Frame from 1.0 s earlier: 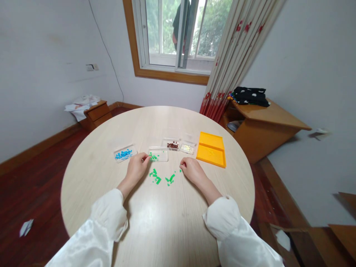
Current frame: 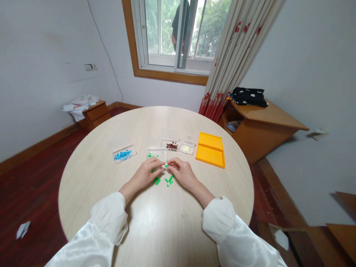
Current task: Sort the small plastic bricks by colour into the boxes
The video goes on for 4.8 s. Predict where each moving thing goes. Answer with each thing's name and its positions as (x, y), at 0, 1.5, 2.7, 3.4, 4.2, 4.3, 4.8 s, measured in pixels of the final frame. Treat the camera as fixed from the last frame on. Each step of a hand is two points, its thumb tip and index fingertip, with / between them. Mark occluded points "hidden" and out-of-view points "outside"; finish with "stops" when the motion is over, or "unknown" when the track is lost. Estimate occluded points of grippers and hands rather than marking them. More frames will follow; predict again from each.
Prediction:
small green bricks: (166, 166) (150, 158) hidden hidden hidden hidden hidden
small green bricks: (166, 179) (166, 178) (164, 168) (163, 167) (150, 157) (150, 158) hidden
left hand: (163, 169)/(166, 166) (150, 160)/(149, 161) (164, 171)/(164, 172) (162, 167)/(163, 168) (150, 159)/(148, 163) (151, 158)/(147, 163) (153, 158)/(150, 165)
right hand: (168, 168)/(166, 166) (167, 179)/(166, 180) (165, 170)/(165, 173) (167, 170)/(166, 173) (172, 178)/(168, 180) (172, 177)/(168, 180) (172, 175)/(169, 179)

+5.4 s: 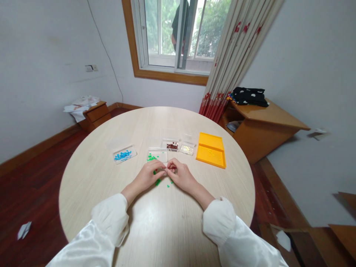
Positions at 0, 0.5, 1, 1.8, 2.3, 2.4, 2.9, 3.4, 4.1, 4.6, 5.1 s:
small green bricks: hidden hidden (174, 179) (166, 171) (166, 170) (166, 170) (152, 158) (152, 159) hidden hidden hidden
small green bricks: hidden hidden hidden hidden hidden hidden (175, 177) (173, 174) (166, 170) (162, 164) (150, 157)
left hand: (166, 171)/(166, 171) (164, 168)/(164, 169) (152, 159)/(151, 157) (167, 174)/(168, 172) (167, 172)/(168, 171) (166, 171)/(168, 171) (151, 158)/(151, 159) (151, 157)/(150, 156) (167, 174)/(167, 172) (161, 166)/(162, 166) (151, 158)/(150, 155)
right hand: (166, 169)/(167, 169) (169, 170)/(167, 170) (175, 184)/(172, 181) (168, 172)/(169, 176) (169, 170)/(169, 173) (169, 170)/(168, 173) (176, 180)/(174, 177) (175, 173)/(173, 173) (168, 171)/(164, 169) (169, 172)/(166, 172) (170, 179)/(168, 182)

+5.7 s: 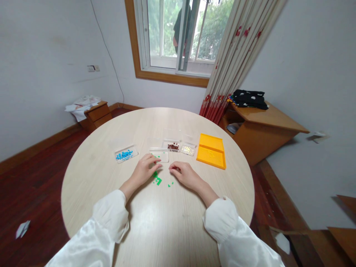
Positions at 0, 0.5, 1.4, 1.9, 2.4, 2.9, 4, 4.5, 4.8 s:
small green brick: hidden hidden hidden (166, 187) (166, 187) (166, 187) (165, 180) (168, 171) (167, 171)
left hand: (161, 165)/(161, 162) (168, 173)/(168, 172) (154, 159)/(154, 160) (153, 158)/(150, 162) (160, 163)/(156, 167) (168, 171)/(166, 172) (153, 157)/(153, 151) (166, 172)/(164, 171) (169, 174)/(166, 175)
right hand: (171, 170)/(169, 172) (169, 171)/(167, 169) (170, 184)/(169, 180) (172, 183)/(170, 185) (172, 175)/(168, 177) (167, 169)/(166, 170) (166, 179)/(163, 183) (167, 172)/(167, 172) (166, 172)/(167, 172)

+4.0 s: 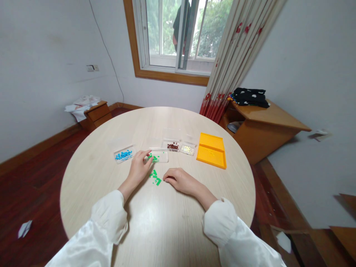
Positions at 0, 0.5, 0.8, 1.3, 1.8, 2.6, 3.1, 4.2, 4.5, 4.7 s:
small green brick: (164, 180) (167, 171) (166, 171) (157, 160) hidden hidden hidden hidden hidden hidden
small green bricks: (159, 182) (159, 182) (159, 182) (159, 182) (161, 184) (162, 173) (165, 169) (157, 158) hidden hidden
small green brick: hidden hidden hidden hidden hidden (161, 178) hidden (163, 174) (164, 170) (164, 170)
left hand: (152, 157)/(153, 151) (166, 172)/(163, 171) (168, 174)/(166, 175) (158, 161)/(158, 162) (151, 157)/(152, 153) (158, 162)/(158, 164) (165, 171)/(165, 175) (158, 162)/(158, 165) (164, 169)/(162, 174) (165, 170)/(162, 175)
right hand: (166, 180)/(162, 183) (166, 172)/(166, 172) (165, 173)/(166, 173) (164, 174)/(162, 173) (162, 185)/(158, 185) (165, 173)/(162, 175) (167, 170)/(163, 171) (165, 175)/(163, 175) (166, 172)/(164, 172) (166, 172)/(163, 172)

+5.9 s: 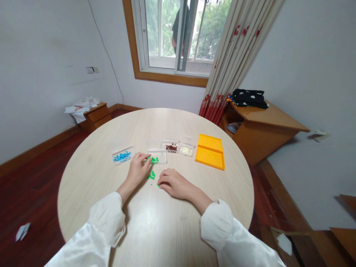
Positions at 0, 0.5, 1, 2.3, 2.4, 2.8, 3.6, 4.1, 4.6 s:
small green brick: (159, 185) (165, 169) (163, 169) (156, 160) hidden hidden hidden hidden hidden
left hand: (151, 159)/(152, 157) (160, 169)/(163, 165) (162, 171)/(163, 170) (154, 161)/(154, 161) (158, 165)/(158, 163) (166, 172)/(165, 170) (150, 159)/(149, 161) (151, 160)/(151, 158) (152, 161)/(153, 162)
right hand: (160, 187)/(158, 188) (166, 169)/(166, 173) (166, 168)/(163, 173) (175, 168)/(174, 172) (172, 166)/(172, 170) (165, 169)/(163, 174) (176, 170)/(173, 170) (177, 174)/(175, 176) (178, 171)/(175, 172)

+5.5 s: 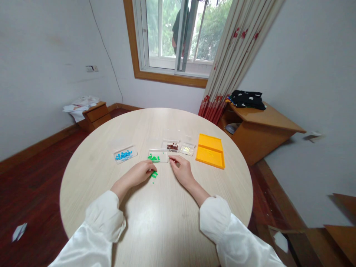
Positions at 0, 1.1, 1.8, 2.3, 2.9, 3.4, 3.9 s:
small green bricks: (154, 172) (160, 166) (157, 161) (152, 156) hidden hidden hidden
small green bricks: (155, 177) (155, 177) (155, 177) (155, 176) (158, 176) (162, 168) (153, 157)
left hand: (151, 171)/(157, 173) (158, 166)/(161, 167) (156, 161)/(156, 162) (150, 157)/(151, 158) (152, 157)/(151, 160) (165, 167)/(162, 177) (153, 158)/(153, 162)
right hand: (171, 160)/(166, 157) (161, 169)/(159, 168) (165, 168)/(159, 168) (156, 184)/(152, 182) (160, 177)/(156, 177) (164, 169)/(162, 169) (164, 170)/(160, 171)

